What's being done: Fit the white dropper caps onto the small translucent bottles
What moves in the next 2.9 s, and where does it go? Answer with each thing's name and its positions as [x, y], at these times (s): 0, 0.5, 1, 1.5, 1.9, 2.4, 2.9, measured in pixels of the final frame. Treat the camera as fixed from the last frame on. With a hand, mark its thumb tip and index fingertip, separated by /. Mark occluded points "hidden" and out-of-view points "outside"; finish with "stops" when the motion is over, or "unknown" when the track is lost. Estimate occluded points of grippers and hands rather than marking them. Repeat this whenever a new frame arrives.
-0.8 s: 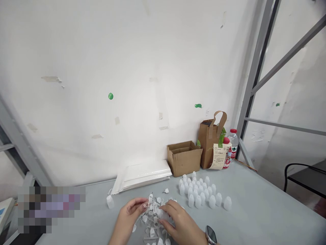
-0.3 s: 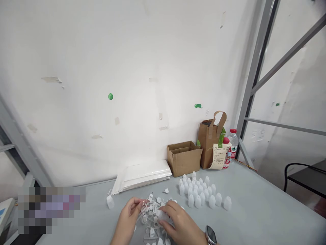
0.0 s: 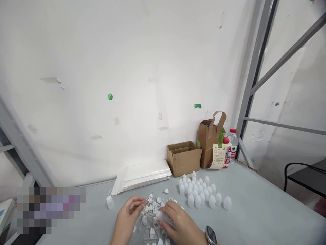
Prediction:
small translucent bottle: [160, 214] [162, 211] [162, 212] [155, 223] [158, 215] [160, 214] [160, 213]
left hand: [147, 203]/[143, 201] [140, 200]/[138, 199] [140, 199]/[136, 197] [153, 206]/[150, 202] [149, 204]/[148, 201] [149, 202]/[153, 200] [151, 206]/[157, 200]
right hand: [164, 224]/[157, 212] [163, 219]/[160, 211] [164, 219]/[160, 210] [155, 233]/[154, 224] [158, 222]/[158, 218] [159, 219]/[160, 215] [161, 217]/[159, 211]

